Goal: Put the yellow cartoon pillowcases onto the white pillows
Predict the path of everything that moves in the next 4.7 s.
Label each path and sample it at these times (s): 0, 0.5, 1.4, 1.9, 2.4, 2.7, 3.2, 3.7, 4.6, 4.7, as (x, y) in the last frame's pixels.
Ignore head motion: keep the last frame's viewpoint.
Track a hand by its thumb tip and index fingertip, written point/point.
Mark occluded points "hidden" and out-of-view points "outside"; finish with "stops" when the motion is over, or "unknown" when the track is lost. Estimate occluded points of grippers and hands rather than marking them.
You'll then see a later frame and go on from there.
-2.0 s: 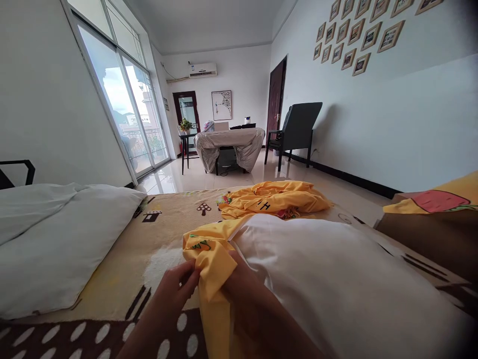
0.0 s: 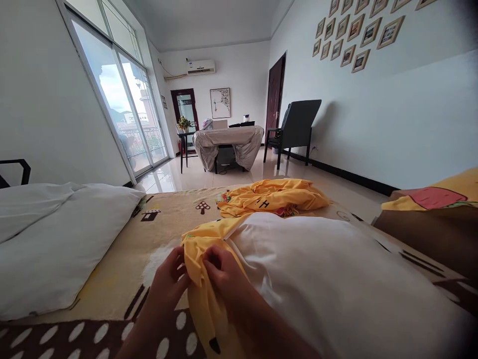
yellow cartoon pillowcase: (202, 279) (203, 280) (203, 279) (196, 281) (198, 283) (200, 283) (199, 290) (206, 288) (199, 280) (196, 281)
left hand: (200, 273)/(197, 257) (198, 265)/(200, 271) (199, 269)/(208, 269) (200, 276)/(195, 282) (190, 264)/(193, 267) (191, 274)/(190, 273) (189, 272)/(192, 270) (207, 273)/(198, 290) (193, 267)/(197, 271) (195, 270)/(196, 273)
right hand: (199, 262)/(205, 266) (198, 270)/(195, 270) (210, 270)/(211, 274) (201, 282)/(194, 288) (210, 282)/(213, 286) (211, 271)/(208, 273) (193, 283)/(192, 281) (198, 261)/(195, 255) (200, 268)/(207, 272) (196, 273)/(203, 273)

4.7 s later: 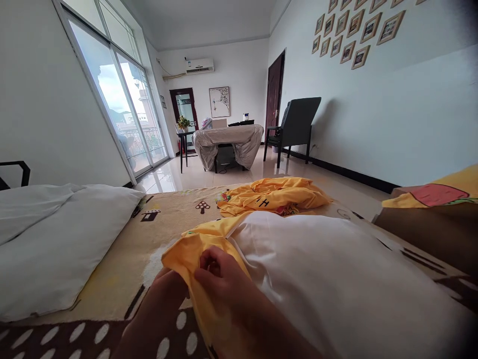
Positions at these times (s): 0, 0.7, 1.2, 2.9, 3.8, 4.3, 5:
yellow cartoon pillowcase: (196, 281) (197, 282) (203, 279) (205, 279) (200, 283) (202, 280) (197, 282)
left hand: (194, 270)/(196, 273) (196, 273)/(196, 276) (193, 267)/(201, 266) (202, 265)/(198, 272) (190, 268)/(189, 270) (198, 266)/(192, 284) (195, 276)/(202, 274)
right hand: (196, 273)/(203, 273) (201, 269)/(202, 274) (212, 259)/(210, 261) unknown

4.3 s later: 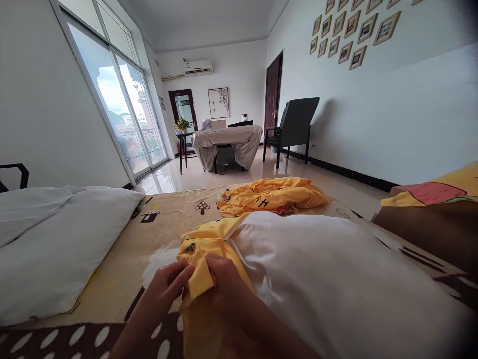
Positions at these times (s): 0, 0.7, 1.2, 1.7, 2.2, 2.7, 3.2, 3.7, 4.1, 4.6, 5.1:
yellow cartoon pillowcase: (202, 281) (197, 283) (196, 283) (202, 283) (203, 283) (205, 282) (200, 286) (198, 288) (198, 286) (203, 282) (206, 292)
left hand: (198, 267)/(192, 285) (195, 277)/(202, 275) (192, 275)/(200, 278) (198, 282)/(198, 295) (198, 268)/(194, 287) (196, 266)/(186, 287) (191, 276)/(188, 281) (189, 266)/(188, 284) (191, 268)/(198, 267) (167, 250)/(178, 244) (152, 247)/(166, 235)
right hand: (197, 285)/(195, 284) (197, 289)/(196, 288) (203, 283)/(202, 285) (211, 266)/(207, 268) (195, 278)/(194, 279) (191, 284)/(191, 268) (194, 270)/(192, 274) (195, 273)/(203, 280) (191, 277)/(194, 282) (244, 243)/(240, 242) (237, 295)/(257, 312)

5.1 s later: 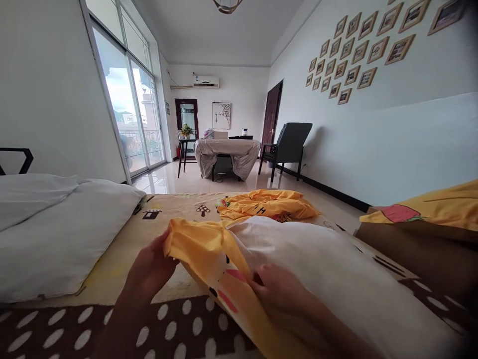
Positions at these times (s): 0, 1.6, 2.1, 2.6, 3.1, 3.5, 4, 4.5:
yellow cartoon pillowcase: (218, 273) (214, 285) (213, 279) (217, 285) (218, 285) (218, 286) (206, 284) (203, 286)
right hand: (243, 277)/(258, 293) (275, 286)/(278, 290) (237, 259)/(240, 262) (250, 265)/(253, 269) (239, 247)/(236, 249) (240, 247)/(240, 248) (238, 270)/(241, 271) (294, 349)/(270, 324)

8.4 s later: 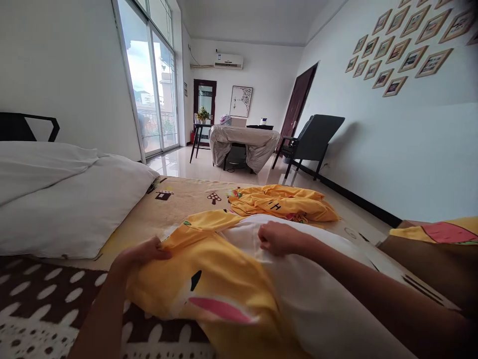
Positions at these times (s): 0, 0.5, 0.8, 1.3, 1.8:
yellow cartoon pillowcase: (209, 283) (210, 277) (202, 275) (212, 221) (217, 237)
white pillow: (323, 281) (316, 280) (316, 280) (342, 256) (340, 260)
right hand: (262, 243)/(265, 245) (248, 232)/(246, 224) (251, 219)/(253, 214) (264, 214)/(259, 216) (262, 251)/(249, 246)

